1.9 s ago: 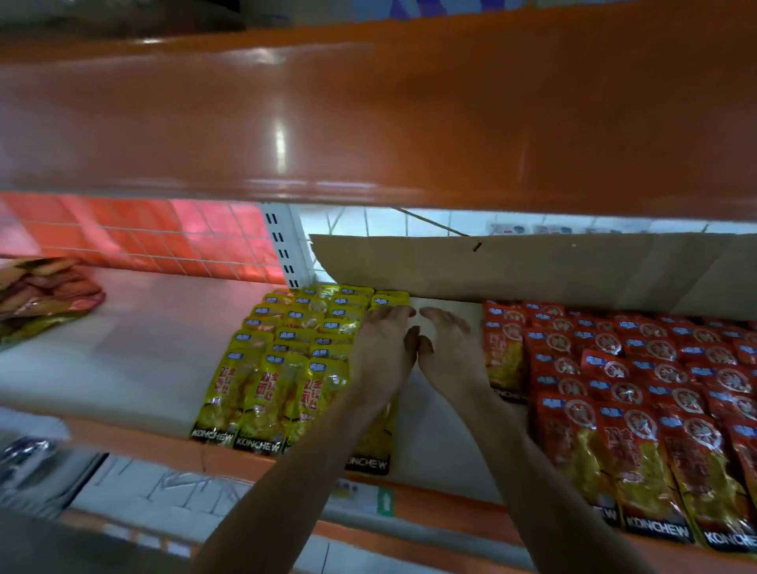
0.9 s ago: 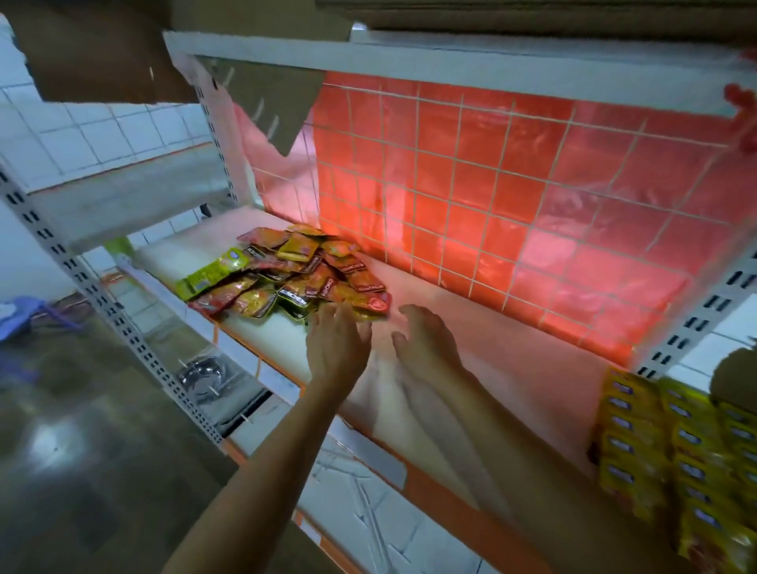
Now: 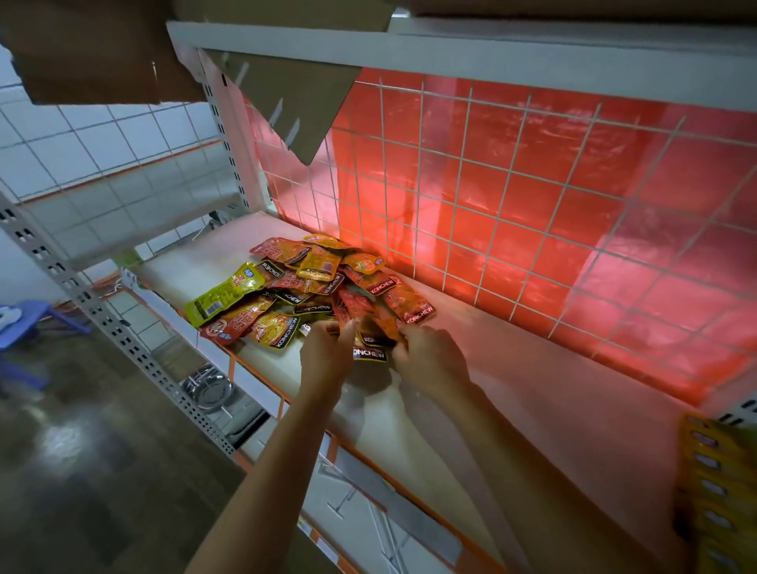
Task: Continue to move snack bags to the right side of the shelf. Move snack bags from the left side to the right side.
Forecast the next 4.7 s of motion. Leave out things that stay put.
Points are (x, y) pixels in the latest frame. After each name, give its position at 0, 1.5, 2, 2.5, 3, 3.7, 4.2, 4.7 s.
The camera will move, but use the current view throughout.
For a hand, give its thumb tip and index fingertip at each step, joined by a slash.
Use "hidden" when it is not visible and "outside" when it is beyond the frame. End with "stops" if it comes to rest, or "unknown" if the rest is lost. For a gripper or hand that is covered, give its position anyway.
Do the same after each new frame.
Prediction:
red snack bag: (358, 335) outside outside outside outside outside hidden hidden
red snack bag: (376, 316) outside outside outside outside outside outside outside
left hand: (354, 322)/(351, 348) outside outside outside outside outside outside outside
right hand: (399, 343)/(399, 338) outside outside outside outside outside outside outside

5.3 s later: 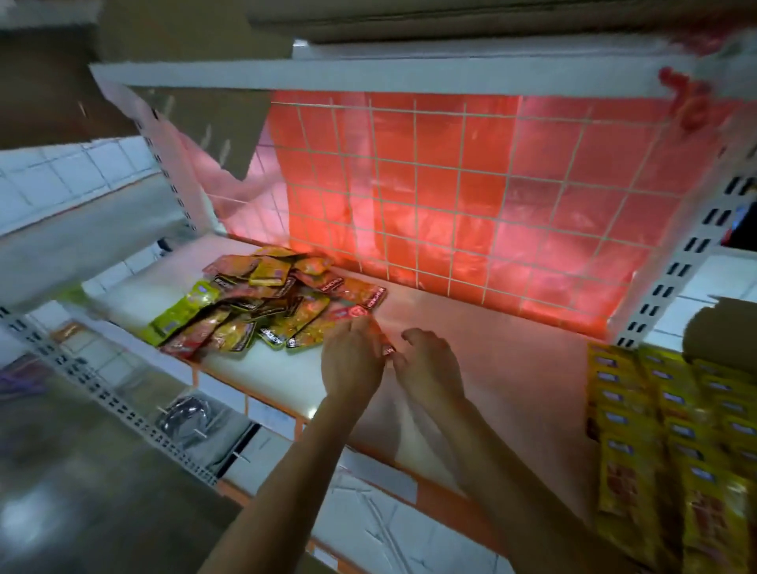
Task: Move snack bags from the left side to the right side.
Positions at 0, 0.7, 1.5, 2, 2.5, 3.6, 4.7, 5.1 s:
red snack bag: (358, 292) (364, 289) (482, 327) (703, 420) outside outside outside outside
red snack bag: (375, 334) (379, 328) (530, 365) outside outside outside outside outside
left hand: (370, 338)/(366, 326) (367, 287)/(357, 289) (484, 349)/(487, 327) (732, 438)/(729, 410) outside outside outside outside
right hand: (392, 348)/(401, 332) (385, 343)/(402, 313) (536, 337)/(535, 333) outside outside outside outside outside

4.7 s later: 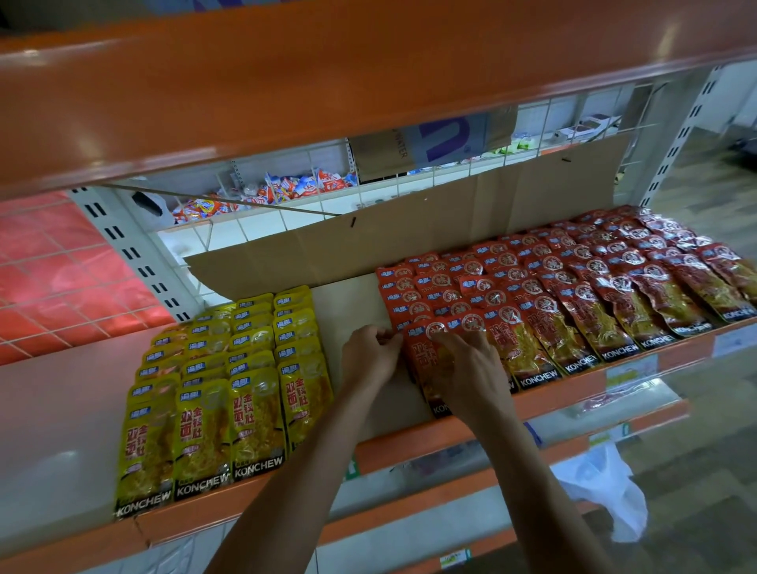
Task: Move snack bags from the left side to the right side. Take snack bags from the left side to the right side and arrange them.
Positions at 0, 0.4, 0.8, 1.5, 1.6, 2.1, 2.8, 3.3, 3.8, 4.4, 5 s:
red snack bag: (431, 365) (426, 364) (445, 371) hidden hidden hidden hidden hidden hidden hidden hidden
yellow snack bag: outside outside outside outside outside outside outside (28, 415) (142, 361) (127, 360) (128, 330)
yellow snack bag: outside outside outside outside outside outside outside (53, 391) (148, 349) (129, 351) (124, 371)
left hand: (403, 330)/(400, 338) (404, 324)/(398, 337) (350, 330)/(353, 329) outside outside outside outside (11, 395)/(18, 394) (129, 360)/(128, 345) (108, 324)/(123, 325) (125, 354)/(120, 345)
right hand: (433, 366)/(432, 325) (435, 373)/(429, 329) (371, 354)/(375, 326) (20, 457)/(17, 425) outside outside outside (37, 388)/(57, 366) (148, 352)/(156, 326) (126, 351)/(144, 315) (132, 345)/(148, 323)

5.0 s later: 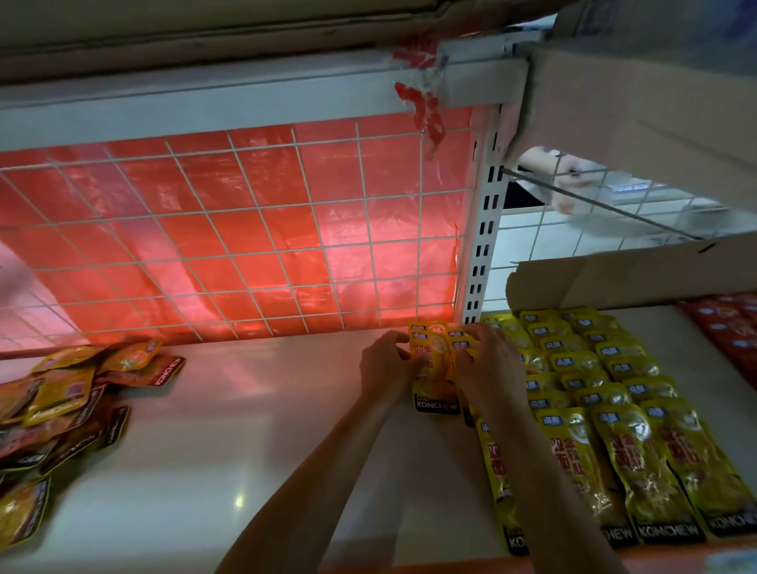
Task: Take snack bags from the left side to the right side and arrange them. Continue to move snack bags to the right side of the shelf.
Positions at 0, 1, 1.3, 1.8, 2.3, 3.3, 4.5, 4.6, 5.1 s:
yellow snack bag: (434, 370) (421, 360) stops
yellow snack bag: hidden (35, 396) (44, 376) (23, 378) (108, 388) (322, 372) (425, 397) (426, 397) (411, 374)
yellow snack bag: (130, 356) (130, 356) (133, 360) (137, 364) (207, 387) (413, 356) (479, 396) (477, 398) (462, 407)
left hand: (426, 351)/(412, 339) (205, 374)/(199, 353) (101, 398)/(84, 388) (60, 395)/(53, 372) (170, 382)/(124, 368) (344, 374)/(362, 361) (421, 381)/(405, 368) (419, 381)/(405, 369) (442, 390)/(442, 389)
right hand: (461, 347)/(465, 324) (227, 382)/(224, 350) (134, 382)/(133, 354) (133, 382)/(135, 361) (193, 378)/(207, 376) (434, 337)/(430, 342) (487, 337)/(470, 339) (482, 338)/(465, 333) (454, 347)/(457, 331)

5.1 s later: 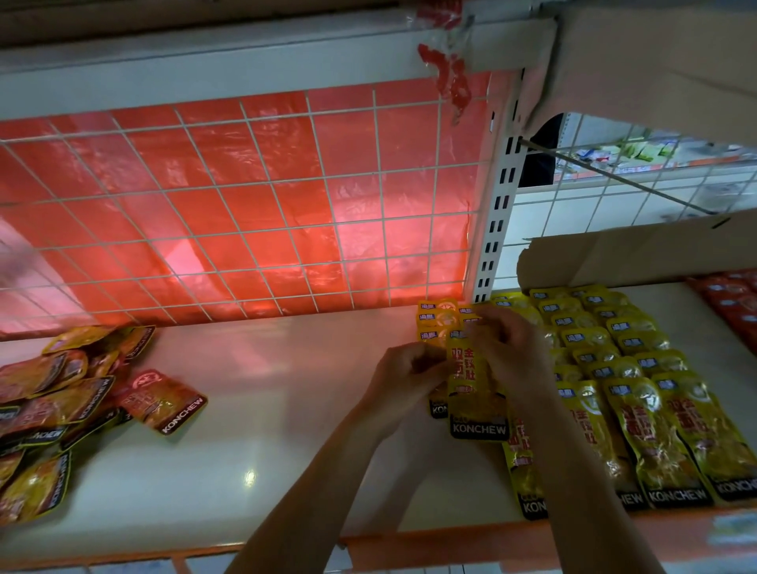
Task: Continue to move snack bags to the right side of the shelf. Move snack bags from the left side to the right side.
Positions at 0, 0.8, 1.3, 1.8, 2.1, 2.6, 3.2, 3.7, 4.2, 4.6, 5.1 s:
yellow snack bag: (475, 381) (456, 391) stops
red snack bag: hidden (48, 408) (48, 408) (70, 396) (93, 404) (184, 391) (568, 436) (753, 401) (720, 325) (685, 306) (740, 324)
red snack bag: (161, 400) (161, 400) (161, 400) (133, 396) (145, 388) (242, 384) (681, 452) outside outside outside outside
left hand: (456, 364)/(457, 363) (419, 365)/(416, 379) (264, 365)/(259, 350) (70, 393)/(55, 400) (88, 392)/(65, 399) (216, 385)/(159, 356) (569, 408)/(563, 391) outside/(693, 341) (730, 338)/(727, 333) (699, 315)/(688, 298) outside/(747, 271)
right hand: (468, 322)/(471, 307) (453, 327)/(451, 314) (282, 360)/(278, 340) (121, 424)/(146, 383) (151, 399)/(162, 385) (243, 399)/(237, 385) (655, 445)/(660, 434) outside outside outside outside

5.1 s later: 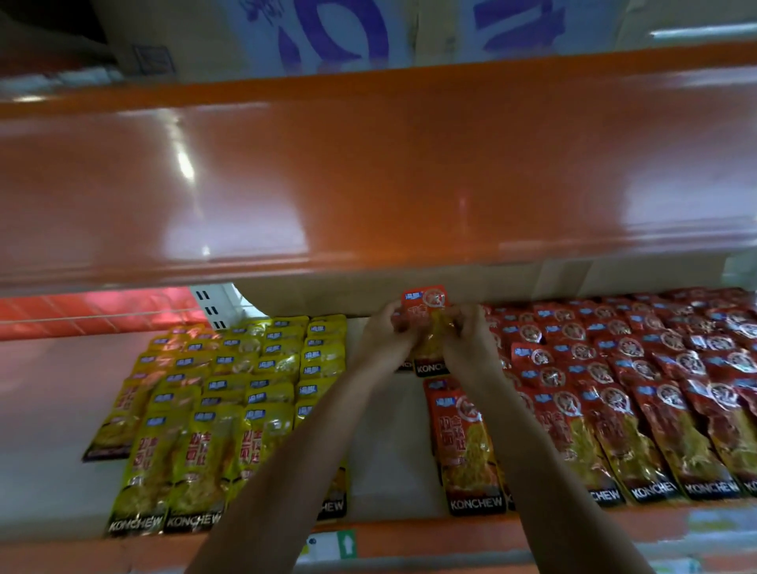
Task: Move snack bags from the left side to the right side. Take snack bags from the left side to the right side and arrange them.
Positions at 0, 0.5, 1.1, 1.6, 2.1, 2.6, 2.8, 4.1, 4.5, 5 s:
red snack bag: (428, 330) (406, 350) (403, 353) (392, 350) stops
red snack bag: hidden hidden hidden hidden hidden hidden outside outside outside (234, 415)
red snack bag: outside outside outside outside outside outside outside outside (7, 456) (281, 425)
left hand: (432, 315)/(420, 306) (406, 333)/(401, 337) (388, 335)/(374, 331) (186, 381)/(177, 360) outside outside outside outside outside (230, 409)/(230, 401)
right hand: (442, 318)/(446, 314) (437, 341)/(442, 322) (411, 343)/(413, 321) (196, 390)/(201, 359) outside outside outside outside (57, 457)/(30, 446) (316, 422)/(302, 424)

